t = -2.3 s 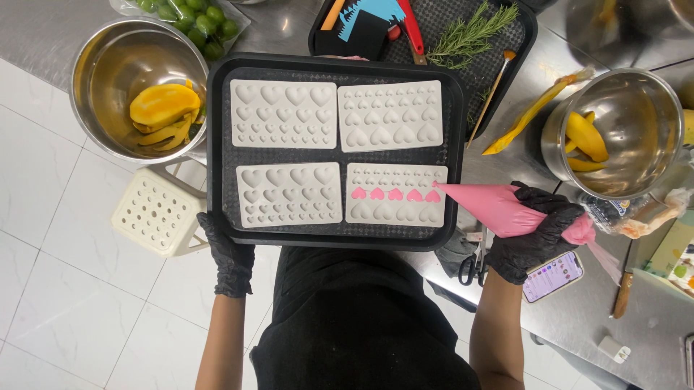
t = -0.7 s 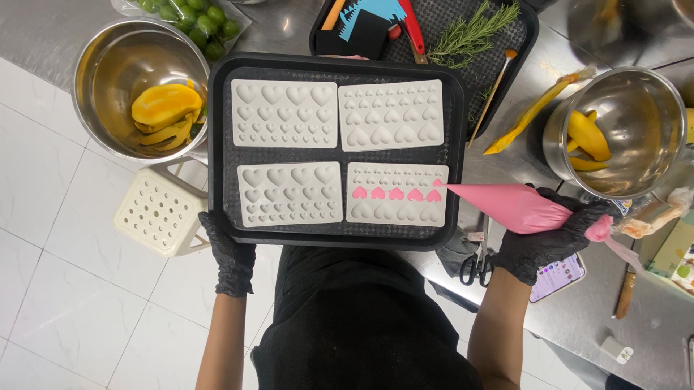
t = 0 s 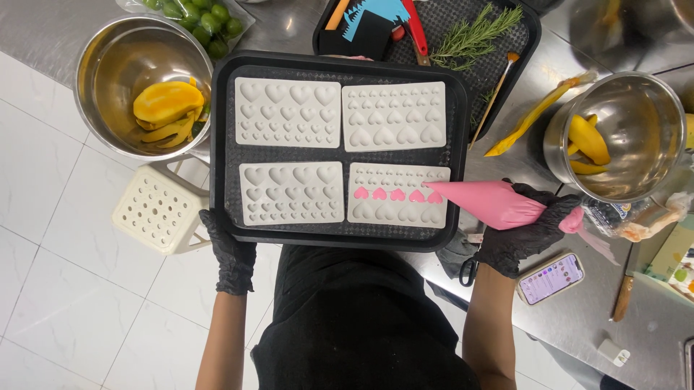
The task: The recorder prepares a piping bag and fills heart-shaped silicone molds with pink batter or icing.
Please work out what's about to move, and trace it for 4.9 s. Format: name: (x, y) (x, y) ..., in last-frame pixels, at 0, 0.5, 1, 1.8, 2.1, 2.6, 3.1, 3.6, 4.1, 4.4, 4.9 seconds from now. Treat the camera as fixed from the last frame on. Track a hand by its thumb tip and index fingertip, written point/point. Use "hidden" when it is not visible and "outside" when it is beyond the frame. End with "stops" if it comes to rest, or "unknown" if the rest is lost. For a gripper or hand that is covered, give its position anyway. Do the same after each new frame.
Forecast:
pink piping bag: (499, 204) (498, 207) (499, 206) (502, 209) (504, 209) (511, 205) (485, 202) (483, 203) (487, 206) (490, 207) (496, 204)
right hand: (571, 208)/(568, 190) (552, 203)/(530, 188) (552, 202)/(530, 194) (553, 205)/(535, 199) (560, 208)/(563, 203) (585, 210)/(591, 190) (546, 195)/(548, 193) (539, 194)/(514, 194) (540, 199)/(514, 198) (542, 200)/(520, 199) (569, 207)/(554, 188)

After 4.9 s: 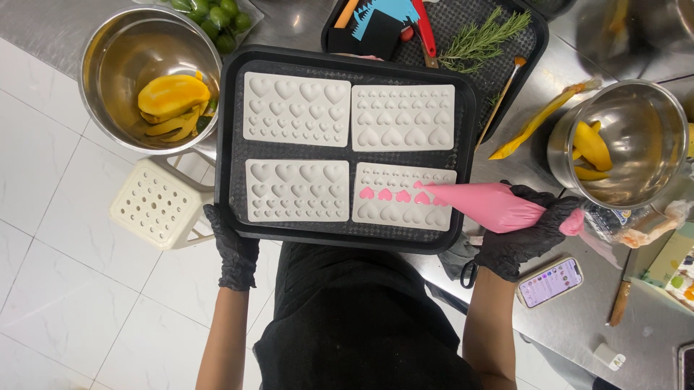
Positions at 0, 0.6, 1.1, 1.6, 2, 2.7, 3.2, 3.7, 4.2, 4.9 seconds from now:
pink piping bag: (498, 207) (479, 200) (475, 202) (475, 202) (479, 205) (491, 199) (466, 197) (463, 197) (464, 199) (470, 198)
right hand: (570, 211)/(554, 192) (544, 197)/(527, 195) (530, 193)/(504, 193) (530, 193)/(506, 193) (536, 198)/(505, 194) (571, 194)/(560, 179) (523, 183)/(516, 190) (515, 186)/(495, 187) (514, 189)/(496, 188) (522, 187)/(510, 187)

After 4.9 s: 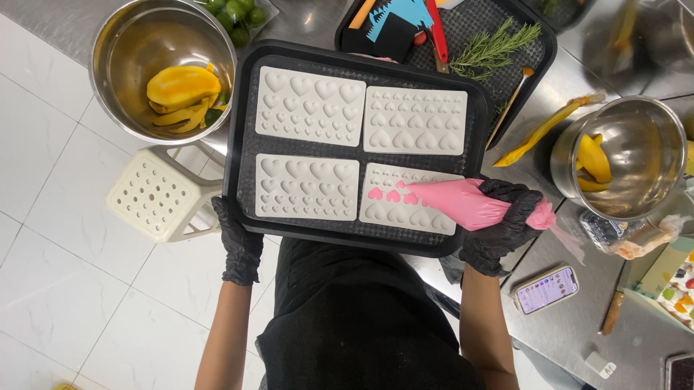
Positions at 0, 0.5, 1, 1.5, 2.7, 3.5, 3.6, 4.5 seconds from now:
pink piping bag: (474, 204) (473, 197) (453, 197) (456, 197) (461, 195) (442, 194) stops
right hand: (526, 196)/(513, 195) (542, 195)/(514, 198) (505, 184)/(497, 189) (503, 187)/(493, 189) (516, 184)/(504, 185) (486, 178)/(474, 182) (485, 178)/(477, 184) (486, 183)/(477, 191)

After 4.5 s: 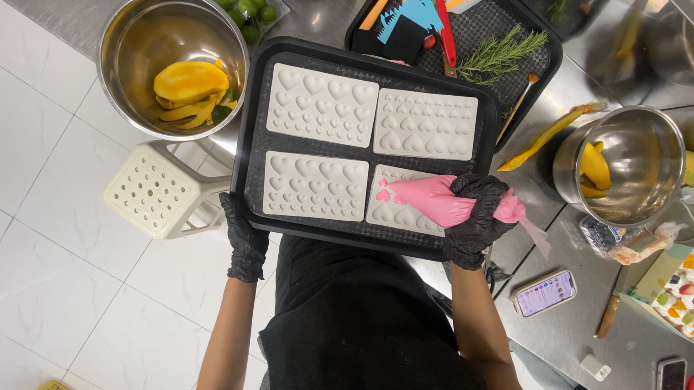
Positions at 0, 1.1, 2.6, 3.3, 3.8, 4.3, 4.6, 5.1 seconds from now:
pink piping bag: (448, 200) (450, 188) (451, 189) (463, 192) (462, 192) (463, 193) (467, 194) (469, 194)
right hand: (489, 186)/(480, 193) (499, 177)/(488, 178) (504, 176)/(489, 177) (515, 179)/(511, 183) (512, 180)/(500, 186) (513, 184)/(500, 187) (522, 182)/(518, 186) (523, 183)/(524, 189)

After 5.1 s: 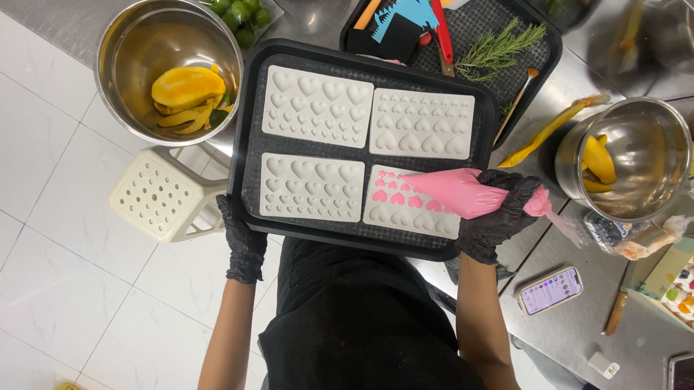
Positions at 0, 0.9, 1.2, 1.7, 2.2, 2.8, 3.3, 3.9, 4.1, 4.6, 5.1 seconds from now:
pink piping bag: (470, 192) (469, 195) (472, 194) (479, 196) (476, 196) (478, 199) (487, 200) (485, 201) (486, 202) (490, 204) (495, 206)
right hand: (524, 179)/(525, 186) (522, 185)/(518, 189) (527, 184)/(523, 189) (538, 187)/(532, 191) (526, 187)/(523, 191) (531, 189)/(521, 192) (539, 193)/(545, 191) (536, 192)/(527, 196) (539, 194)/(536, 198) (543, 197)/(543, 198) (554, 199)/(559, 198)

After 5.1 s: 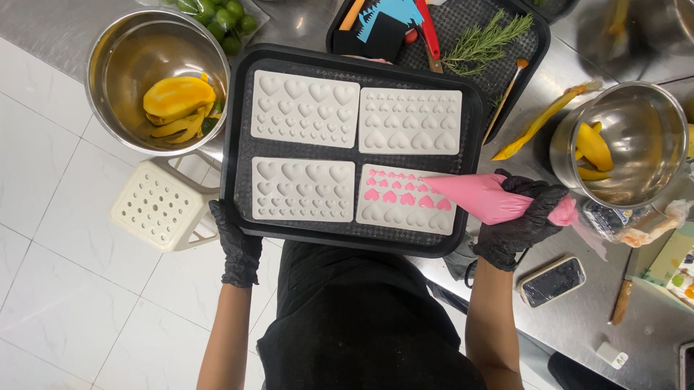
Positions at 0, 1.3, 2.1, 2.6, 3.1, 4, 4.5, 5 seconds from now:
pink piping bag: (493, 198) (502, 202) (503, 204) (505, 205) (509, 206) (507, 207) (509, 210) (517, 212)
right hand: (554, 189)/(559, 187) (563, 202)/(572, 199) (553, 197)/(539, 200) (558, 201)/(565, 199) (570, 212)/(576, 203) (560, 202)/(563, 194) (562, 208)/(554, 197) (576, 212)/(581, 196)

